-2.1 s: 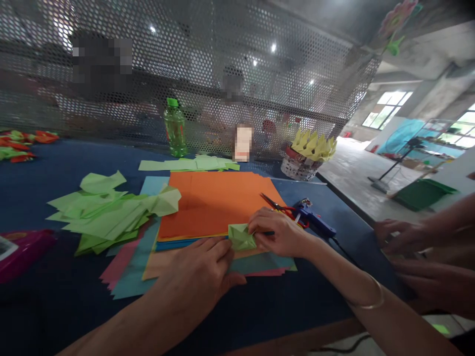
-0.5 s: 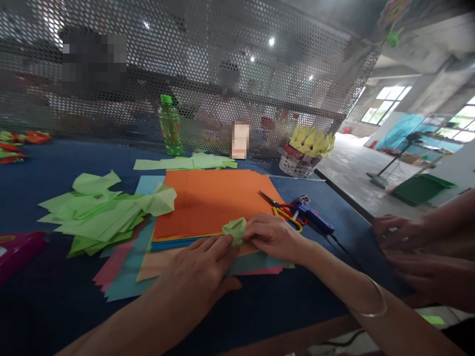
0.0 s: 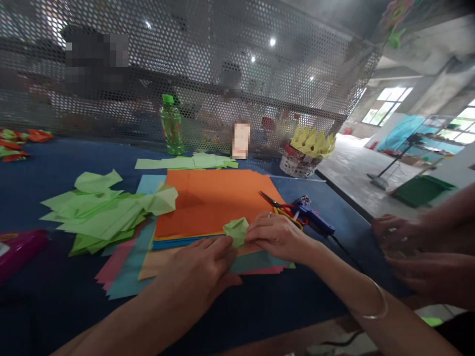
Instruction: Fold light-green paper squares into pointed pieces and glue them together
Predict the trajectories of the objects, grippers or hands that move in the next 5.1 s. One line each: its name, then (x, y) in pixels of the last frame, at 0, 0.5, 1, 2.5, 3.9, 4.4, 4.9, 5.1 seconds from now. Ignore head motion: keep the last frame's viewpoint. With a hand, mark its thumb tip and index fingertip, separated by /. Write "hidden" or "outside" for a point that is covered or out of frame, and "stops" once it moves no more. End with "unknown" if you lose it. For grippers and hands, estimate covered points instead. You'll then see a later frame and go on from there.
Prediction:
left hand: (236, 274)/(235, 264) (235, 273)/(233, 264) (237, 276)/(236, 260) (241, 278)/(240, 258) (233, 263)/(234, 249) (236, 272)/(238, 251) (235, 265)/(238, 251) (233, 265)/(237, 256)
right hand: (251, 240)/(245, 245) (250, 241)/(245, 247) (253, 242)/(249, 248) (245, 235)/(252, 230) (249, 239)/(244, 242) (243, 239)/(234, 236) (246, 240)/(240, 245) (247, 240)/(241, 244)

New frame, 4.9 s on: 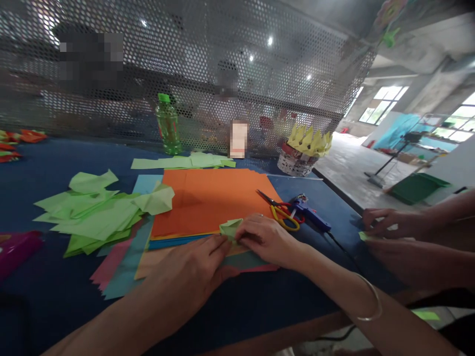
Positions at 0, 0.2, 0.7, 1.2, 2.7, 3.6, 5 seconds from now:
left hand: (232, 264)/(234, 249) (230, 264)/(233, 254) (229, 265)/(234, 256) (228, 265)/(230, 256) (229, 273)/(232, 256) (230, 279)/(232, 255) (232, 276)/(229, 260)
right hand: (243, 239)/(237, 243) (244, 238)/(238, 243) (244, 238)/(238, 244) (247, 237)/(237, 246) (258, 230)/(245, 236) (251, 243)/(246, 250) (260, 242)/(246, 253)

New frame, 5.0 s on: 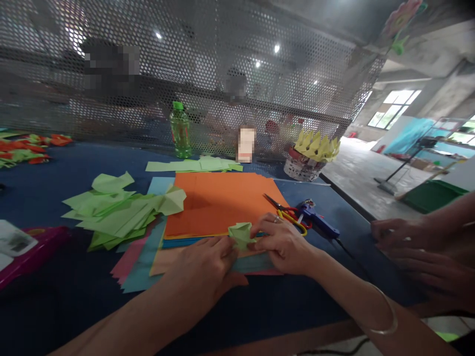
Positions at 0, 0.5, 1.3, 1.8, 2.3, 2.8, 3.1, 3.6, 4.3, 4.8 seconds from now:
left hand: (240, 277)/(237, 262) (238, 273)/(238, 259) (240, 269)/(245, 254) (237, 268)/(239, 261) (240, 269)/(242, 258) (239, 261)/(239, 252) (221, 241)/(222, 236) (221, 243)/(222, 239) (233, 257)/(232, 260) (242, 274)/(245, 237)
right hand: (267, 246)/(254, 255) (262, 229)/(245, 229) (242, 240)/(241, 221) (245, 240)/(242, 219) (244, 243)/(241, 221) (254, 223)/(247, 216) (262, 220)/(252, 217) (262, 222)/(251, 220) (253, 229)/(246, 221) (252, 231)/(245, 224)

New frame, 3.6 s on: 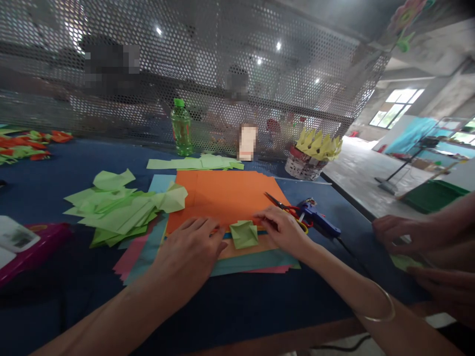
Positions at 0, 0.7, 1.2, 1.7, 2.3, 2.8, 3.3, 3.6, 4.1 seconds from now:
left hand: (223, 241)/(223, 237) (234, 255)/(233, 258) (243, 272)/(247, 235) (243, 269)/(243, 235) (241, 265)/(242, 234) (229, 242)/(230, 223) (228, 243)/(233, 228) (226, 243)/(232, 228) (230, 237)/(234, 230)
right hand: (264, 220)/(253, 218) (255, 228)/(248, 219) (254, 229)/(246, 222) (255, 230)/(243, 228) (256, 231)/(243, 229) (256, 224)/(247, 219) (250, 235)/(246, 224) (254, 236)/(252, 228) (253, 234)/(247, 233)

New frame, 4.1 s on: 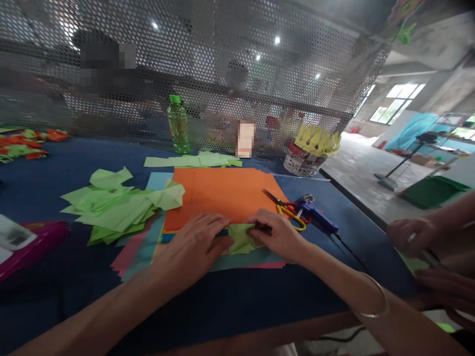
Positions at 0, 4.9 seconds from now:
small folded light-green paper: (241, 238) (238, 222)
left hand: (227, 234)/(231, 227) (230, 223)/(232, 228)

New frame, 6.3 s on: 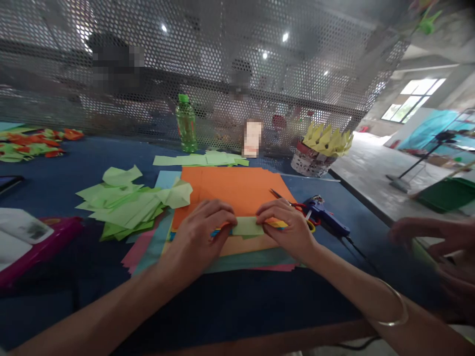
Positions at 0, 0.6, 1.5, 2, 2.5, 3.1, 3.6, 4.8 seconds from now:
left hand: (230, 221)/(236, 227) (234, 235)/(240, 238) (234, 226)/(232, 235) (235, 224)/(230, 234) unknown
right hand: (262, 221)/(258, 225) (263, 230)/(255, 232) (252, 223)/(257, 229) (252, 223)/(256, 227) (253, 224)/(259, 224) (259, 218)/(258, 216) (274, 233)/(261, 224) (256, 247)/(256, 235)

